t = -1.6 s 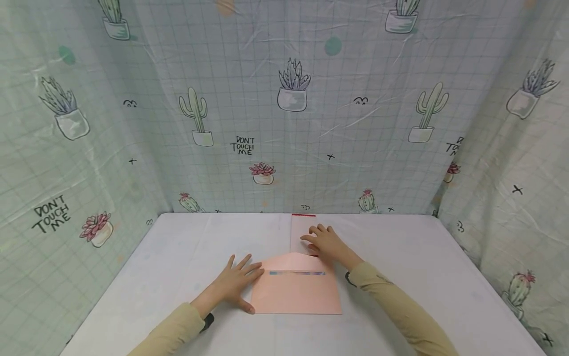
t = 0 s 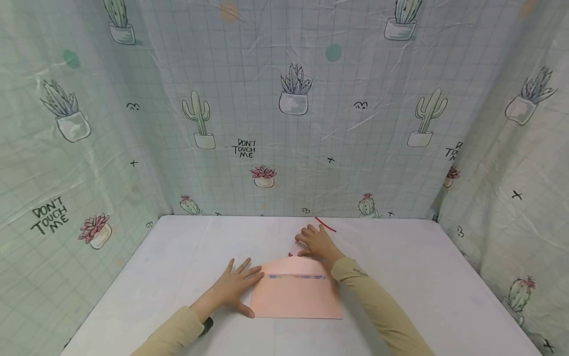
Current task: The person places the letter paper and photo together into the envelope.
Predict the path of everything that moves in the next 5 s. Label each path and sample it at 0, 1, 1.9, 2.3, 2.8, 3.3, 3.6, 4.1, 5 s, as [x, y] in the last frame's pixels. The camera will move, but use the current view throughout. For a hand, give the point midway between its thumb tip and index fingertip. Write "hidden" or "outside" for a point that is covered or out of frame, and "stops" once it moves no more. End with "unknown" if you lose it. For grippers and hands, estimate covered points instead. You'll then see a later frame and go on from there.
folded white letter paper with red edges: [312, 241] [320, 245] [321, 244] [322, 245] [321, 244] [324, 240] stops
right hand: [296, 248] [311, 239] [315, 237] [319, 236] [333, 230] [345, 231] [345, 230] [347, 232] [351, 236]

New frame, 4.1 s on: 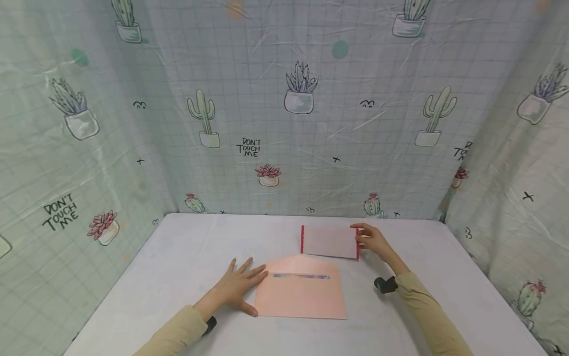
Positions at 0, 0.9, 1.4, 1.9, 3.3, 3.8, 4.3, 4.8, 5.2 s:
folded white letter paper with red edges: [330, 242] [330, 243] [336, 240] [340, 250] [335, 258] [322, 262] [312, 265] [306, 266] [302, 267]
right hand: [352, 233] [356, 238] [363, 237] [368, 240] [359, 243] [343, 247] [334, 250] [327, 251] [325, 253]

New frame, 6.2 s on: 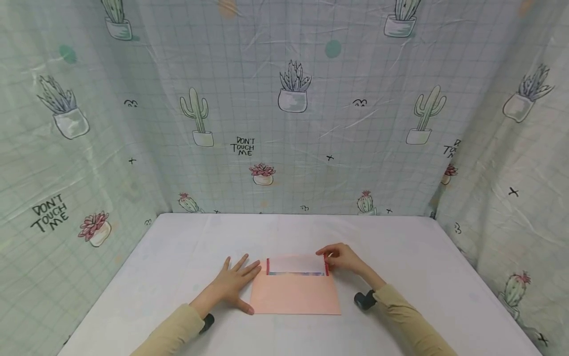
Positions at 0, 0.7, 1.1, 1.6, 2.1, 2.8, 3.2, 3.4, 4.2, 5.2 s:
right hand: [320, 258] [319, 264] [316, 263] [313, 262] [313, 265] [315, 268] [315, 269] [316, 270] [320, 271] unknown

